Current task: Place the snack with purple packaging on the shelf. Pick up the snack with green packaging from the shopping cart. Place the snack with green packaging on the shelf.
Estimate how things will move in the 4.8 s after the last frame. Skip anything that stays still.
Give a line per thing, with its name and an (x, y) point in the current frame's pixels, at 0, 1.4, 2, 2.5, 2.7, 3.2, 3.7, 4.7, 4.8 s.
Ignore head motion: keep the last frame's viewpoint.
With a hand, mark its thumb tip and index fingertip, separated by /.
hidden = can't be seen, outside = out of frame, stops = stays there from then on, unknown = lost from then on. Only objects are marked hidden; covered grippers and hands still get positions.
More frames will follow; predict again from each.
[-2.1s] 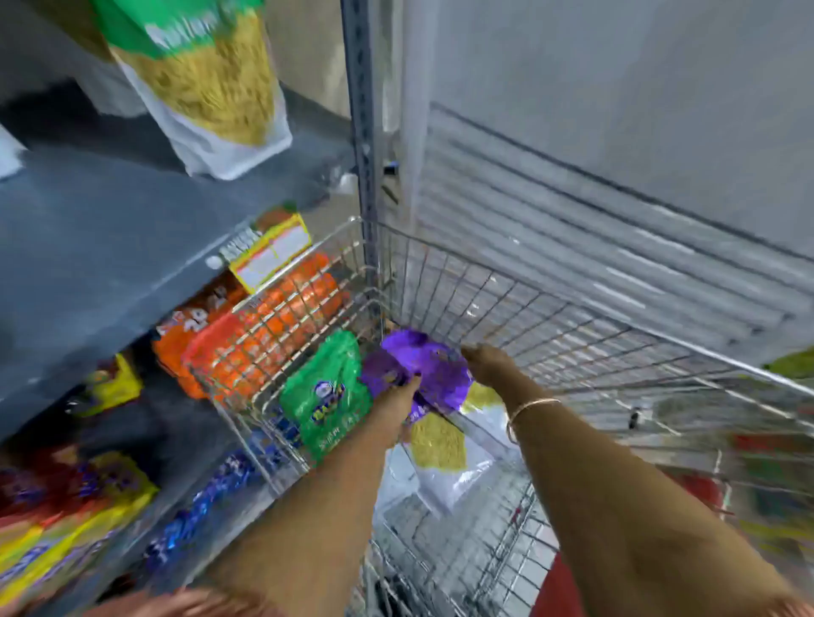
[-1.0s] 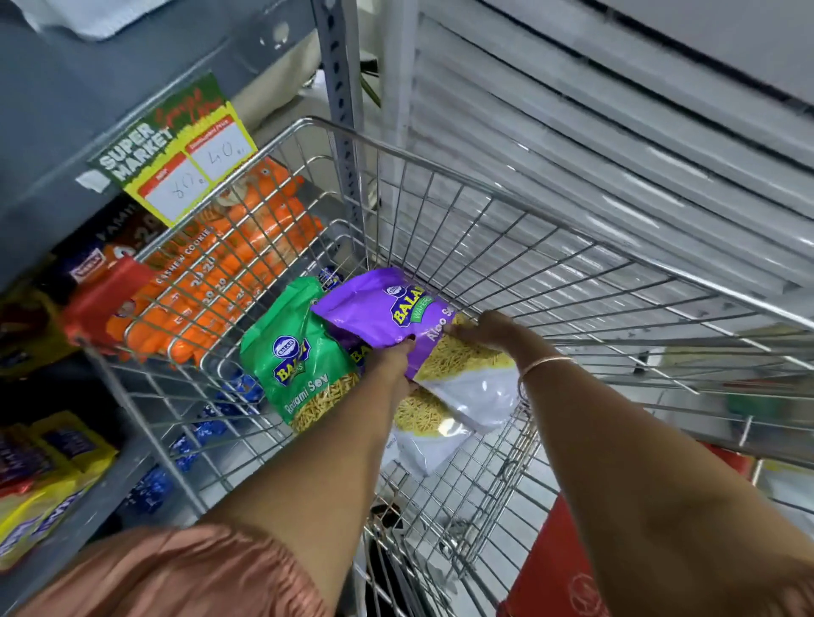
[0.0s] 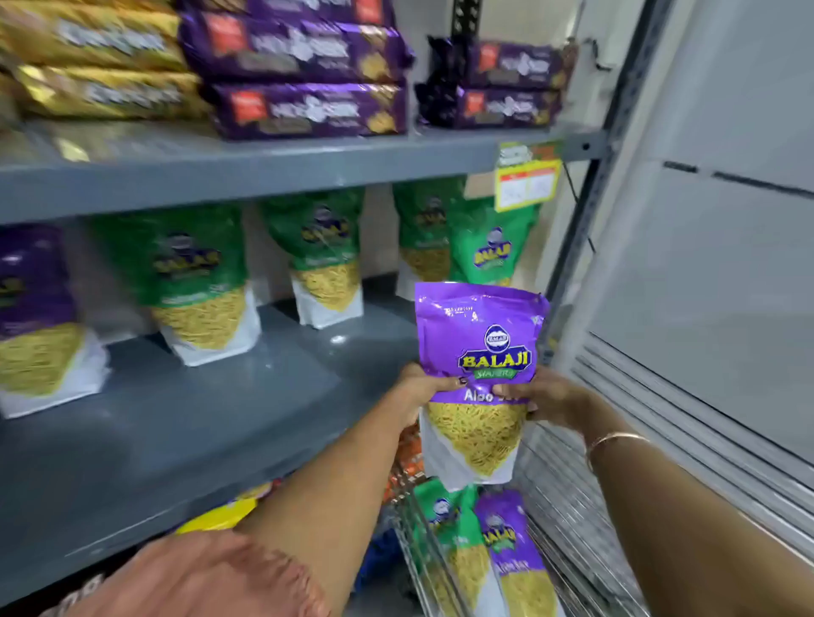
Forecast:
purple Balaji Aloo Sev pouch: (476, 384) (358, 287) stops
green Balaji Ratlami Sev pouch: (455, 545) (455, 545) (449, 535) (468, 547) (474, 542) (514, 436) (312, 364) (227, 335) (225, 335)
left hand: (454, 390)/(450, 372) (441, 426)/(423, 418) unknown
right hand: (483, 398)/(476, 380) (485, 410)/(483, 407) (454, 541)/(466, 541) (476, 548)/(484, 545) (481, 541)/(490, 535) (531, 442)/(528, 420) (327, 368)/(326, 347) (242, 354)/(249, 333) (256, 369)/(266, 359)

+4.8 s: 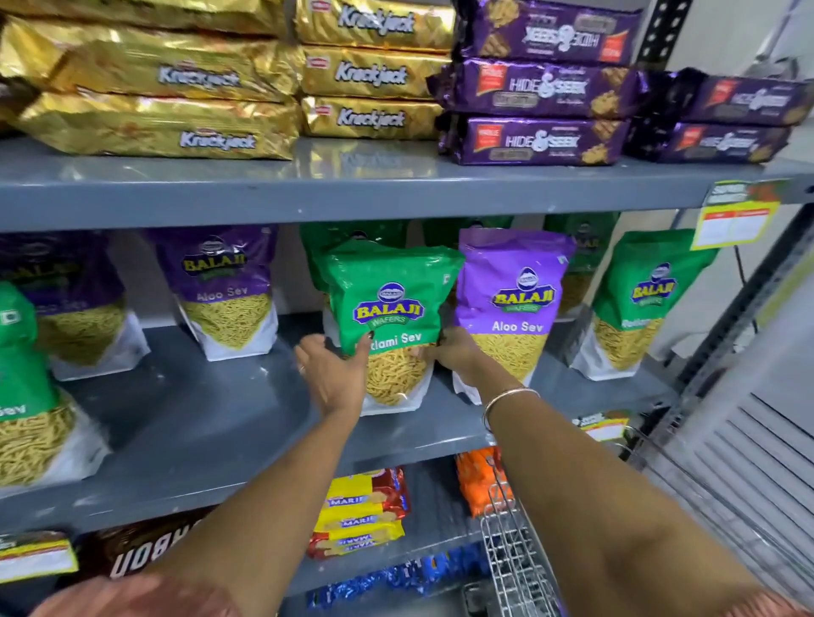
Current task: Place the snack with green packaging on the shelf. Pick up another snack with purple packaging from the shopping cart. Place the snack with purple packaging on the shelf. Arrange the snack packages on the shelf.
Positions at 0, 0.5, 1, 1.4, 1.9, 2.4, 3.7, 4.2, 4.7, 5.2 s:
green Balaji Ratlami Sev pouch: (389, 328) (390, 326) (390, 326) (390, 326) (390, 326) (390, 326) (390, 326) (390, 326) (391, 328) (378, 341)
purple Balaji Aloo Sev pouch: outside outside outside outside (650, 512) (463, 349) (247, 349) (228, 353) (202, 359) (202, 359)
left hand: (371, 344)/(333, 346) (575, 483)/(562, 483) outside outside (642, 514)/(613, 494) (437, 354)/(419, 343) (223, 431)/(204, 400) (212, 444)/(161, 432) (376, 396)/(346, 367) (362, 415)/(336, 383)
right hand: (413, 364)/(420, 356) (611, 486)/(609, 491) outside outside (663, 536)/(668, 522) (472, 371)/(484, 351) (251, 419)/(255, 380) (262, 431)/(286, 398) (413, 397)/(435, 366) (388, 402)/(405, 372)

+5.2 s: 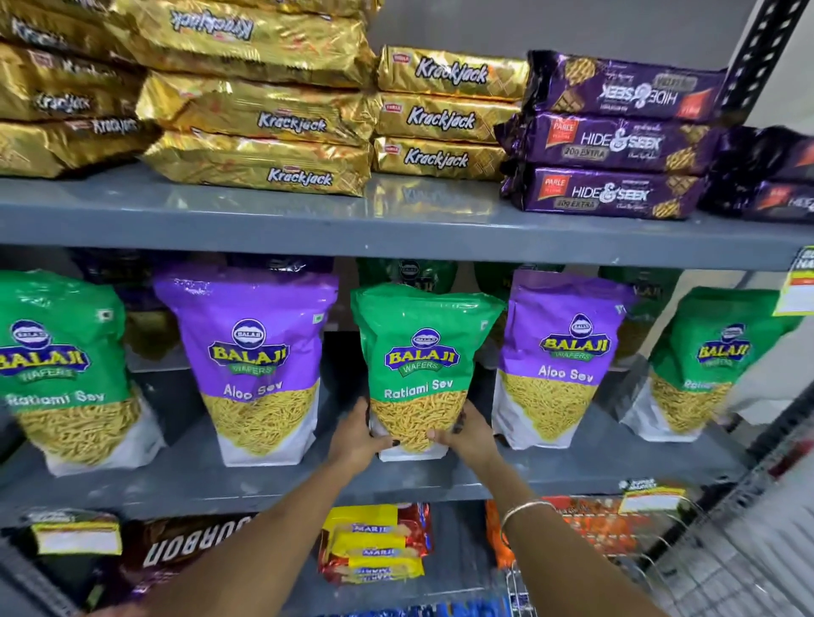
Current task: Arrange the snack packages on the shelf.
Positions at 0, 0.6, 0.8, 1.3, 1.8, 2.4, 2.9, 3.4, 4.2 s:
purple Balaji Aloo Sev pouch: (560, 360) (560, 360) (560, 360) (578, 366) (571, 367) (578, 366) stops
green Balaji Ratlami Sev pouch: (420, 371) (423, 371) (423, 371) (423, 371) (423, 371) (423, 371) (432, 369) (438, 370) (438, 370)
purple Balaji Aloo Sev pouch: (252, 366) (252, 366) (252, 366) (252, 366) (252, 366) (252, 366) (252, 366) (252, 366) (284, 361)
left hand: (396, 444)/(374, 407) (449, 460)/(426, 428) (523, 454)/(502, 414) (553, 430)/(522, 401) (547, 429)/(517, 399) (415, 453)/(397, 444) (409, 444)/(387, 416) (284, 472)/(268, 462) (255, 427)/(204, 410)
right hand: (423, 434)/(443, 405) (509, 455)/(521, 455) (558, 448)/(582, 435) (578, 426)/(590, 399) (571, 429)/(584, 403) (471, 435)/(489, 414) (439, 440)/(452, 411) (363, 454)/(382, 444) (278, 430)/(324, 376)

